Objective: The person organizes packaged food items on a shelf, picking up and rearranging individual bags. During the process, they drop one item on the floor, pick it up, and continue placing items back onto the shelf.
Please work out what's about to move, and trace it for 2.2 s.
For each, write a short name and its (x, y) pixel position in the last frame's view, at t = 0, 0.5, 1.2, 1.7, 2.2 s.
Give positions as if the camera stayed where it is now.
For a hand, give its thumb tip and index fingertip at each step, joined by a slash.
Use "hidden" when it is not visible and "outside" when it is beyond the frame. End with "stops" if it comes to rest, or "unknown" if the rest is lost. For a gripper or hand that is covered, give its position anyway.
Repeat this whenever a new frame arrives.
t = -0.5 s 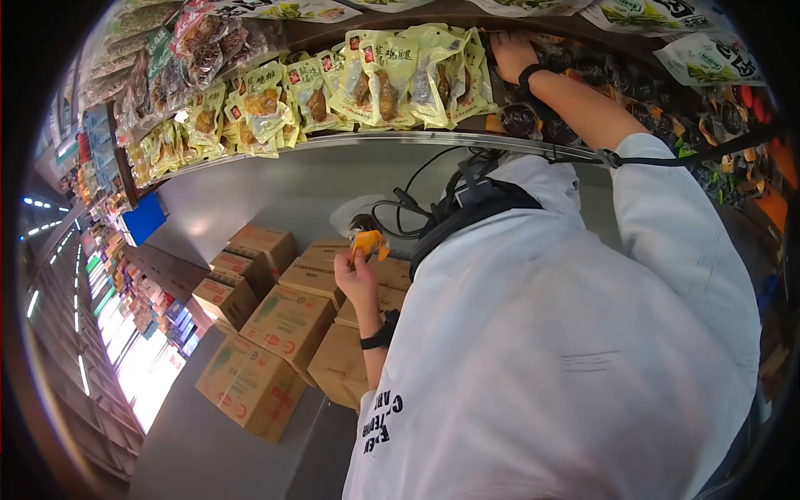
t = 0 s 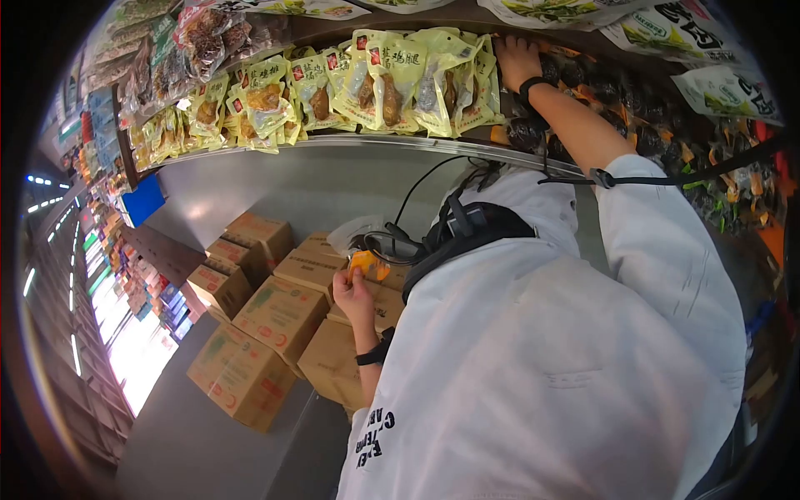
orange and clear snack packet with dark egg: (364, 254) (367, 255) (368, 267) (364, 244) (361, 226)
orange and clear snack packet with dark egg: hidden (501, 50) (499, 49) (523, 43) (600, 84)
left hand: (355, 268)/(357, 277) (359, 271)/(360, 280) (359, 281)/(360, 289) (354, 259)/(354, 268) (347, 240)/(345, 248)
right hand: (511, 63)/(502, 39) (502, 62)/(499, 36) (504, 43)/(501, 34) (544, 43)/(539, 33) (628, 92)/(621, 80)

